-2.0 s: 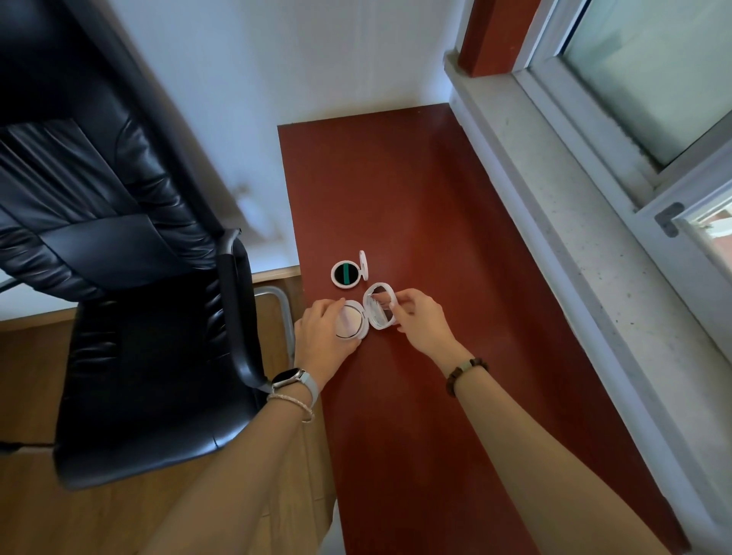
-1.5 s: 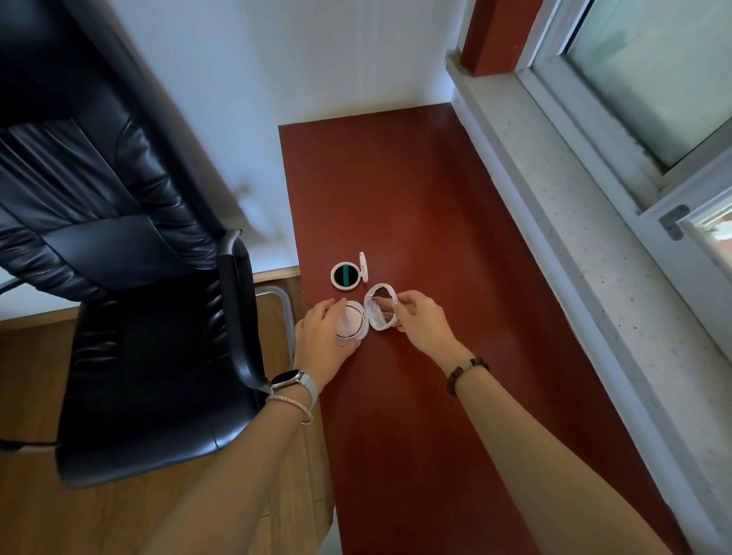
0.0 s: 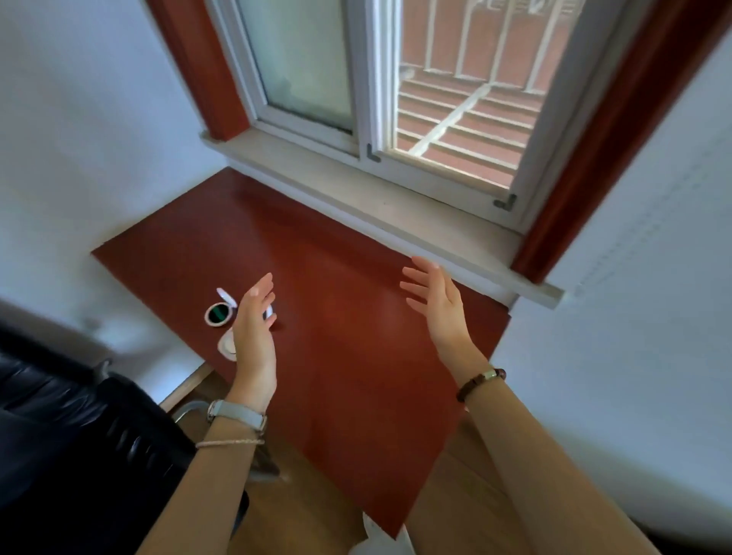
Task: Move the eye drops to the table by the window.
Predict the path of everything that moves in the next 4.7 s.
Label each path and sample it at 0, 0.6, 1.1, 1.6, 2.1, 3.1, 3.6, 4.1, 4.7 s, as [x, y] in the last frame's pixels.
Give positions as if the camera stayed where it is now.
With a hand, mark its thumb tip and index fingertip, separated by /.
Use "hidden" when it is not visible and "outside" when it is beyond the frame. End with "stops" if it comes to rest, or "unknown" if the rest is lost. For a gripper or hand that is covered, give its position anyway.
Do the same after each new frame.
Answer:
left hand: [265, 286]/[279, 274] [586, 417]/[602, 400] outside outside outside outside outside outside outside
right hand: [441, 265]/[420, 261] outside outside unknown

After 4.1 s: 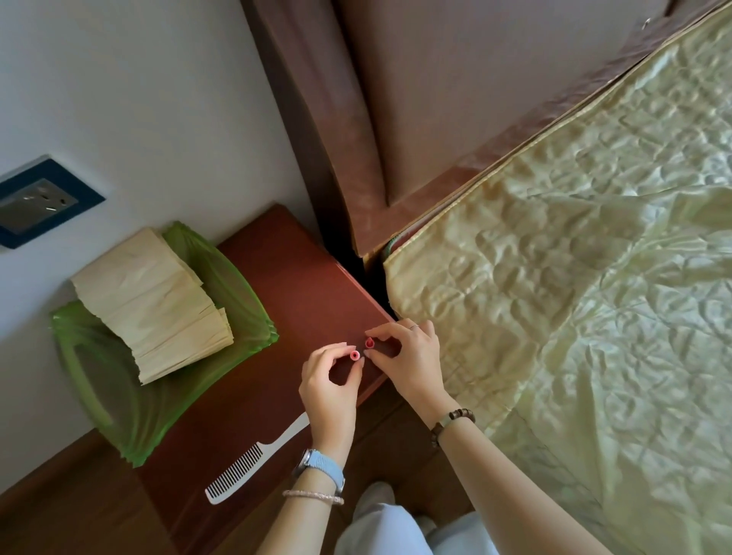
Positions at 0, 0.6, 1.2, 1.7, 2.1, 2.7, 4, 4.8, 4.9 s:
small pink tube bottle: [355, 356] [313, 328] hidden hidden hidden hidden hidden hidden hidden
small red applicator cap: [369, 343] [363, 306] hidden hidden hidden hidden hidden hidden hidden
left hand: [359, 363]/[354, 350] [324, 333]/[315, 321] unknown
right hand: [366, 348]/[368, 334] [352, 320]/[359, 310] unknown

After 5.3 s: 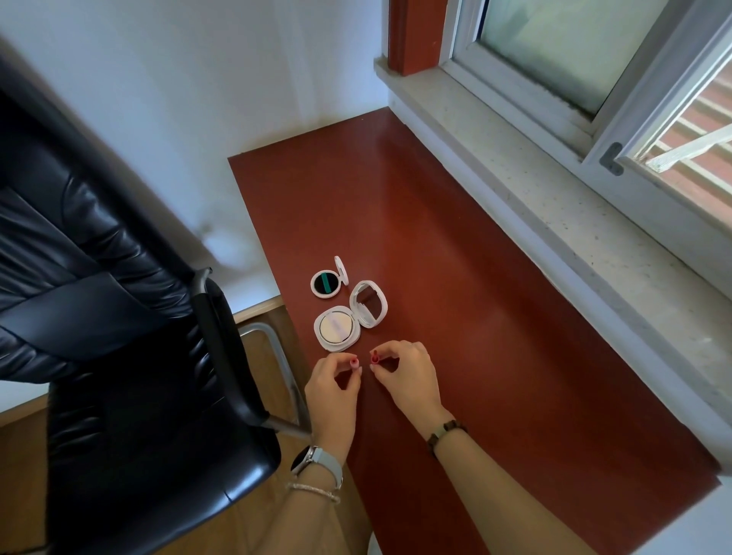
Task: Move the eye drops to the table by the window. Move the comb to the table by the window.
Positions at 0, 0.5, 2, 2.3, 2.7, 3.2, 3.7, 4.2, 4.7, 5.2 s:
small pink tube bottle: [355, 363] [353, 365] [355, 379] stops
small red applicator cap: [374, 356] [374, 360] [375, 376] stops
left hand: [358, 370]/[359, 361] [357, 375]/[356, 363] outside unknown
right hand: [373, 364]/[371, 355] [375, 364]/[370, 351] outside unknown

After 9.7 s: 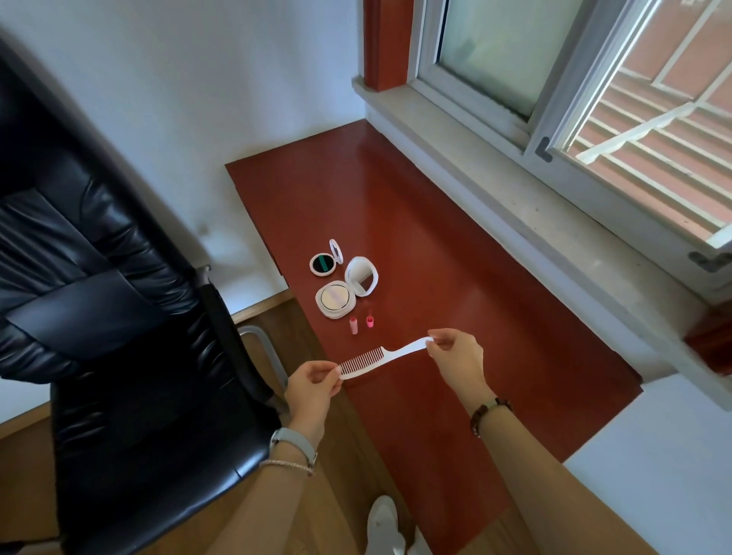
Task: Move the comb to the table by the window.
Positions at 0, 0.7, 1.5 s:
left hand: [336, 370]/[335, 368] [343, 369]/[341, 366] [268, 324]/[282, 317]
right hand: [432, 342]/[431, 334] [431, 346]/[429, 339] [454, 293]/[447, 285]

